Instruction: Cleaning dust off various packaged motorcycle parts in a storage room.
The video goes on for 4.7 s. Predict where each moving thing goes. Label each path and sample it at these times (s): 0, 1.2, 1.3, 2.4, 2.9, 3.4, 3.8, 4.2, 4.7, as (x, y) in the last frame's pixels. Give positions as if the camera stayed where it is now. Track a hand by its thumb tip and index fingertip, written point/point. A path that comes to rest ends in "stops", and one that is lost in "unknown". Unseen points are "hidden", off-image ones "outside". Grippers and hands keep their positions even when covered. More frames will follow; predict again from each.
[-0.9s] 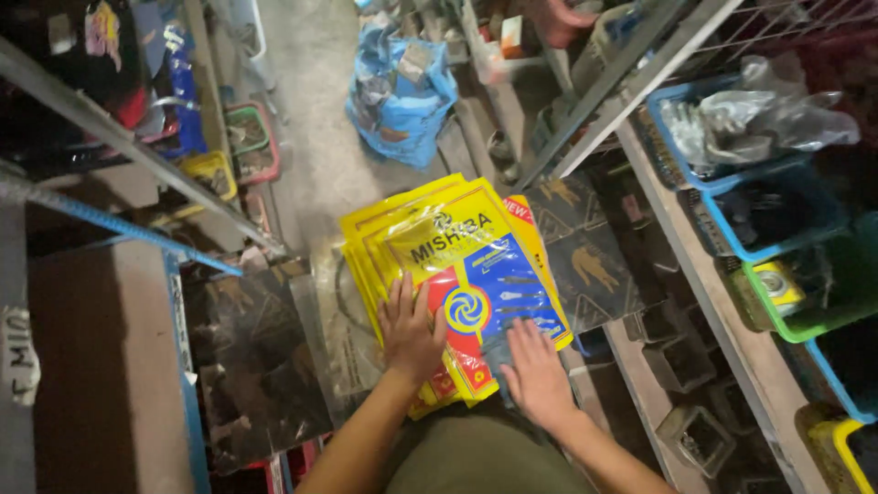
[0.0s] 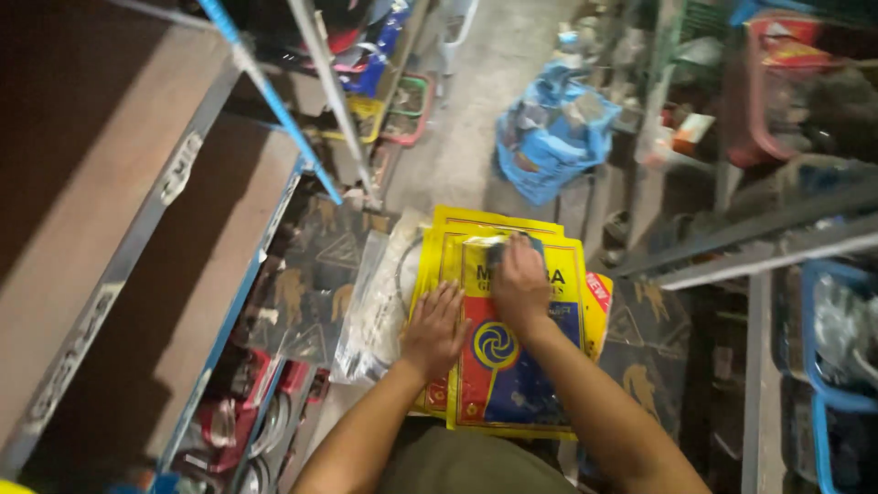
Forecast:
dark blue-gray cleaning cloth: (513, 255) (564, 276) (549, 289) (578, 313) (513, 252) (517, 262) (569, 292) (523, 350) (536, 365)
left hand: (471, 320)/(464, 291) (479, 318)/(481, 295) (485, 323)/(482, 295) (488, 324)/(486, 294) (482, 322)/(469, 285) (486, 328)/(471, 295) (482, 317)/(467, 309) (482, 323)/(467, 316) (486, 319)/(488, 307)
right hand: (499, 263)/(509, 236) (546, 277)/(565, 258) (530, 290)/(550, 267) (566, 311)/(583, 285) (499, 268)/(506, 239) (505, 267)/(509, 239) (555, 297)/(574, 273) (512, 359)/(534, 332) (525, 375)/(540, 341)

